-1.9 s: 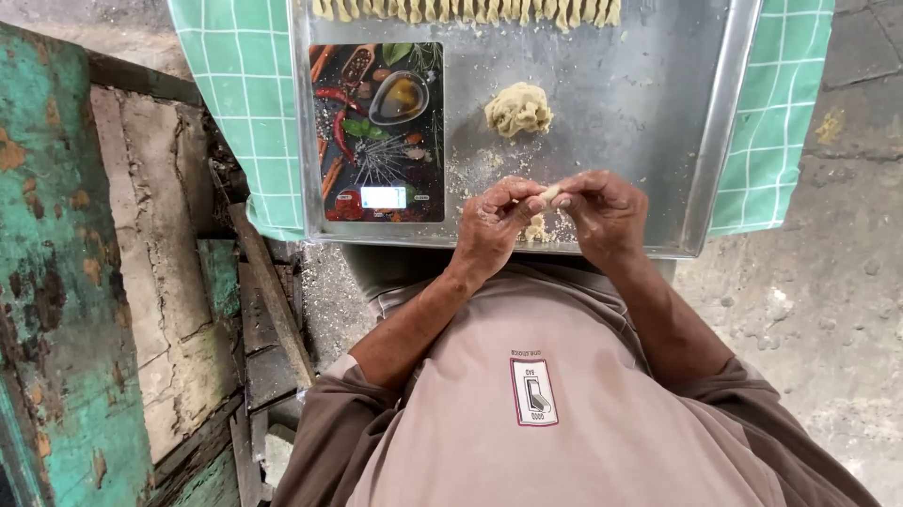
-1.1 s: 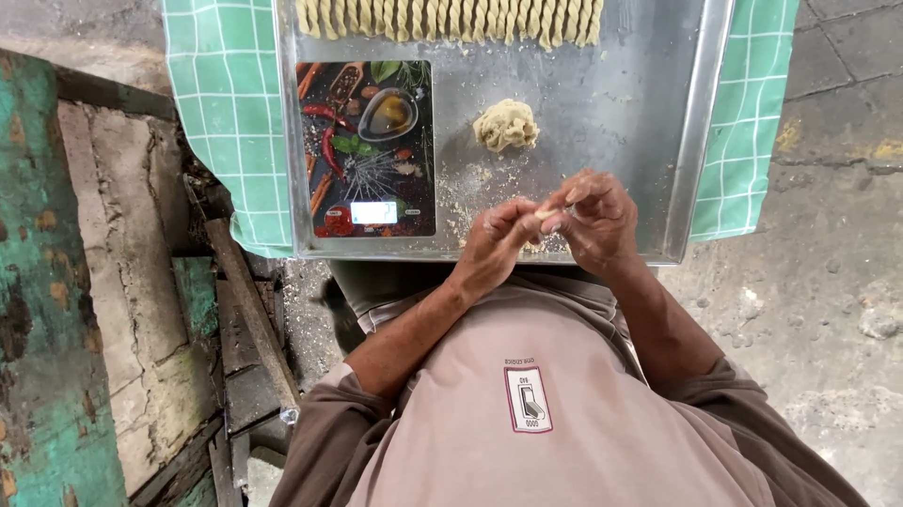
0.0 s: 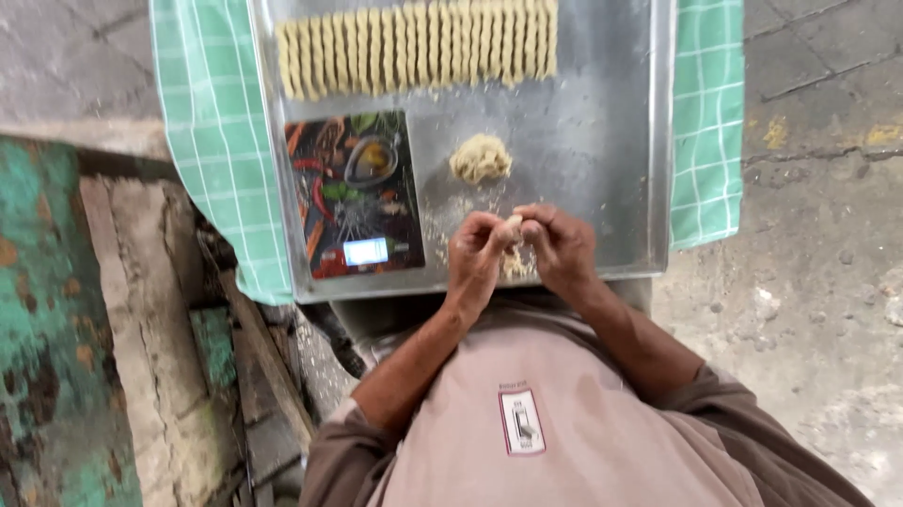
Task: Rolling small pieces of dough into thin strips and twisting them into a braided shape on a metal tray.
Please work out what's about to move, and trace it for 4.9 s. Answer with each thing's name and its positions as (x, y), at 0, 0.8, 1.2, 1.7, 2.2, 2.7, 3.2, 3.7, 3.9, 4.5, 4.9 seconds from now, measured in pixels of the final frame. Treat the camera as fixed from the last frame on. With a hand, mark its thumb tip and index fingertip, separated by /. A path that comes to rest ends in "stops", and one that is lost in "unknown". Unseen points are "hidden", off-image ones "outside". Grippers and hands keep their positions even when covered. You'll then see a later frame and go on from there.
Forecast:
small piece of pale dough: (514, 223) (509, 226) (510, 216) (510, 213) (535, 210) (520, 201) (521, 185) (528, 206) (532, 192) (525, 202) (519, 195)
left hand: (512, 221)/(512, 234) (507, 224)/(503, 229) (510, 218)/(509, 216) (509, 216)/(518, 231) (527, 213)/(524, 207) (516, 206)/(517, 198) (520, 194)/(519, 178) (506, 190)/(535, 215) (520, 195)/(530, 212) (513, 196)/(520, 193) (519, 194)/(516, 183)
right hand: (522, 221)/(518, 207) (518, 227)/(514, 217) (514, 221)/(509, 211) (521, 222)/(524, 213) (541, 203)/(530, 202) (525, 206)/(525, 205) (525, 188)/(522, 181) (527, 206)/(528, 197) (535, 189)/(527, 196) (529, 194)/(519, 210) (527, 197)/(523, 195)

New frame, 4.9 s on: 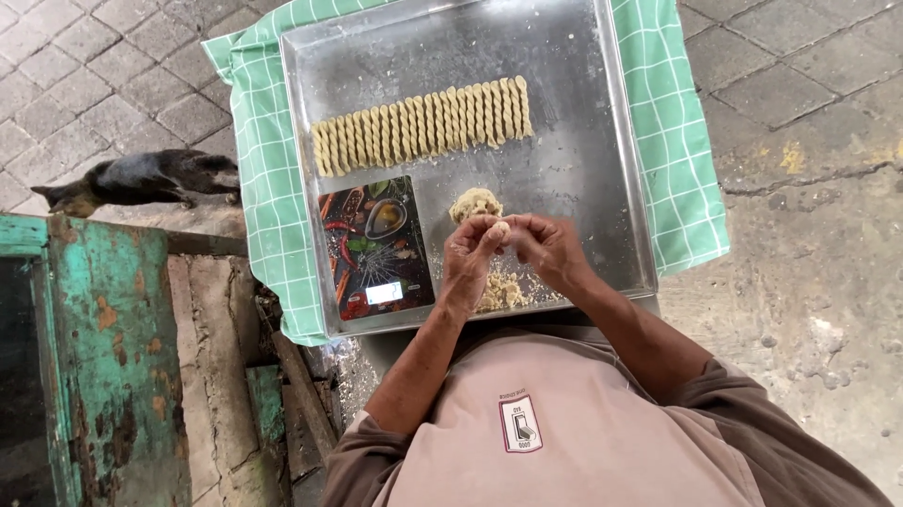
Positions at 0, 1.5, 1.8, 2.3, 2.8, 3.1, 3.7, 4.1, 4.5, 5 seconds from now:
small piece of pale dough: (501, 230) (520, 245) (518, 234) (509, 237) (518, 248) (520, 243) hidden hidden hidden hidden
left hand: (501, 228)/(499, 220) (505, 230)/(523, 250) (510, 231)/(521, 243) (503, 235)/(503, 231) (516, 249)/(519, 237) (528, 252)/(526, 242) (548, 333)/(542, 287) (550, 330)/(546, 280) (548, 335)/(543, 293) (548, 333)/(542, 291)
right hand: (507, 230)/(504, 229) (529, 234)/(529, 237) (527, 239)/(517, 216) (516, 232)/(511, 231) (519, 236)/(525, 232) (519, 237)/(521, 228) (540, 159)/(549, 115) (523, 122)/(545, 64) (537, 219)/(547, 178) (523, 138)/(544, 85)

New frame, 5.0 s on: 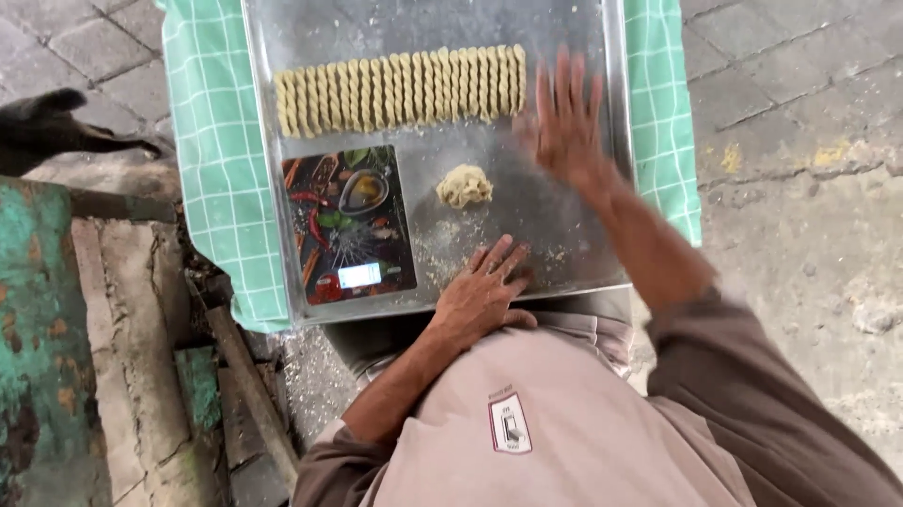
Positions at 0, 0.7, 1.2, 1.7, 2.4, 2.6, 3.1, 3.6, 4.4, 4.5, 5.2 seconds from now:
small piece of pale dough: hidden (563, 130) hidden hidden hidden hidden (550, 187) (553, 176) (557, 158) (555, 141) hidden
right hand: (519, 116)/(544, 61) (537, 52)/(561, 2) (531, 231)/(535, 191) (528, 82)/(559, 28) (523, 129)/(537, 82) (521, 133)/(541, 79) (547, 208)/(557, 171) (521, 130)/(540, 80) (525, 120)/(543, 67) (527, 87)/(542, 34) (523, 193)/(537, 151)

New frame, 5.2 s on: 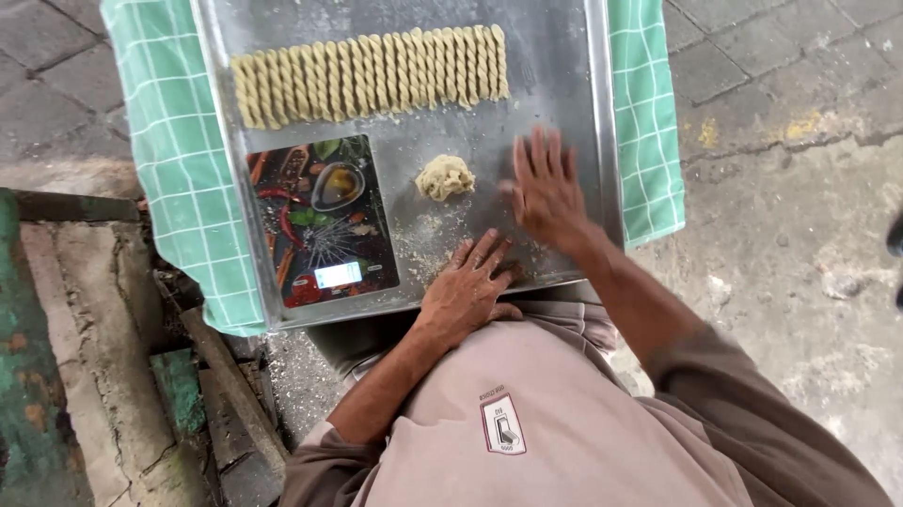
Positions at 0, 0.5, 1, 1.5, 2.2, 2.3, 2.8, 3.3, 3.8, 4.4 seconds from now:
small piece of pale dough: hidden hidden (534, 152) (543, 186) (544, 181) (543, 190) (543, 188) (544, 185) (546, 141) hidden
right hand: (504, 182)/(517, 138) (490, 166)/(504, 114) (490, 103)/(521, 43) (504, 243)/(510, 199) (499, 231)/(508, 181) (509, 242)/(521, 194) (500, 147)/(519, 76) (513, 209)/(522, 164) (487, 177)/(505, 119) (492, 150)/(509, 84)

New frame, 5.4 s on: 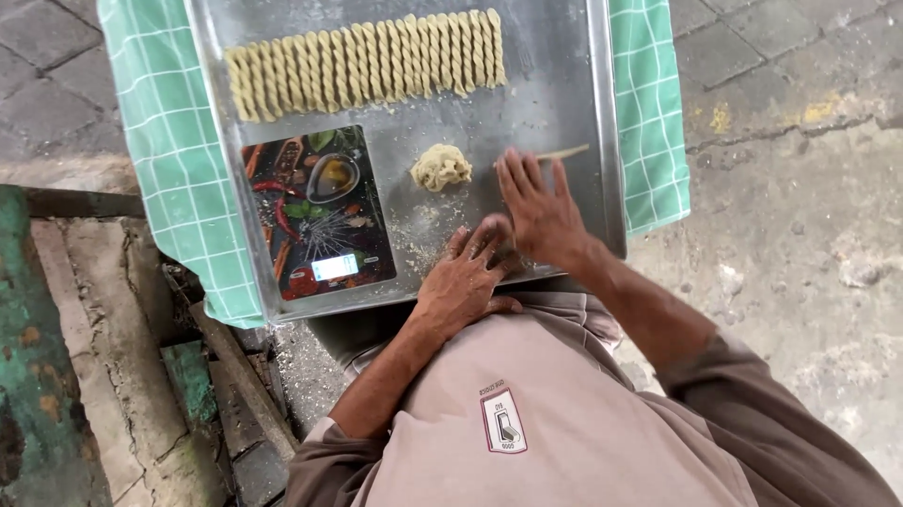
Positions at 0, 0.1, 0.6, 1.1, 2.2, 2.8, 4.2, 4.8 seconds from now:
small piece of pale dough: (543, 156) (542, 170) (544, 132) (541, 133) (545, 145) (537, 147) (533, 122) (539, 141)
right hand: (487, 214)/(498, 157) (495, 235)/(504, 181) (583, 128)/(580, 116) (555, 147)/(568, 101) (586, 133)/(586, 142) (555, 160)/(547, 163) (503, 144)/(518, 81) (483, 183)/(494, 129)

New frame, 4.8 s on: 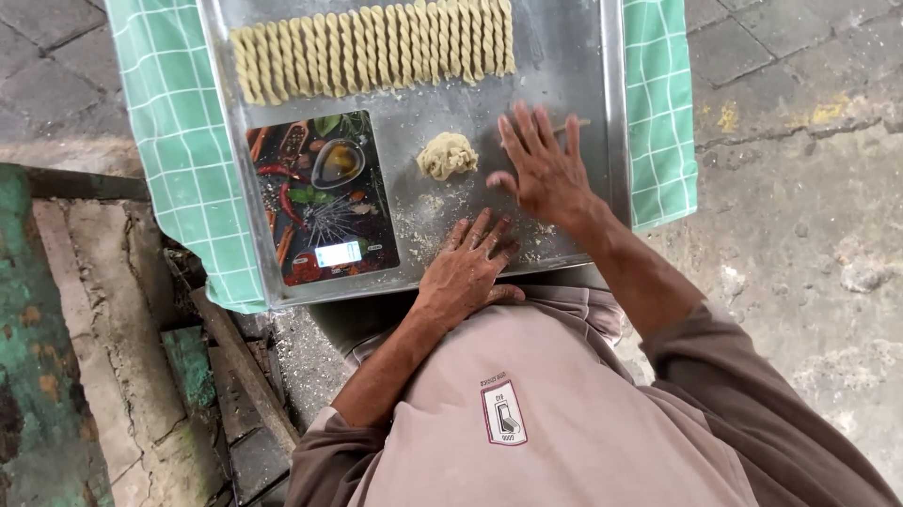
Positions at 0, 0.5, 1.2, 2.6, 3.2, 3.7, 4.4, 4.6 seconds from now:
small piece of pale dough: (546, 132) (550, 161) (545, 164) (497, 227) (496, 231) (495, 227) (488, 217) (489, 217)
left hand: (524, 299)/(518, 246) (523, 298)/(520, 244) (524, 290)/(518, 244) (472, 213)/(496, 214) (486, 228)/(490, 213) (494, 238)/(488, 212) (476, 219)/(476, 213) (476, 222)/(477, 217)
right hand: (488, 173)/(501, 119) (521, 199)/(541, 145) (545, 165)/(548, 160) (504, 223)/(498, 225) (508, 234)/(501, 235) (507, 225)/(500, 224) (499, 234)/(502, 220) (502, 220)/(501, 217)

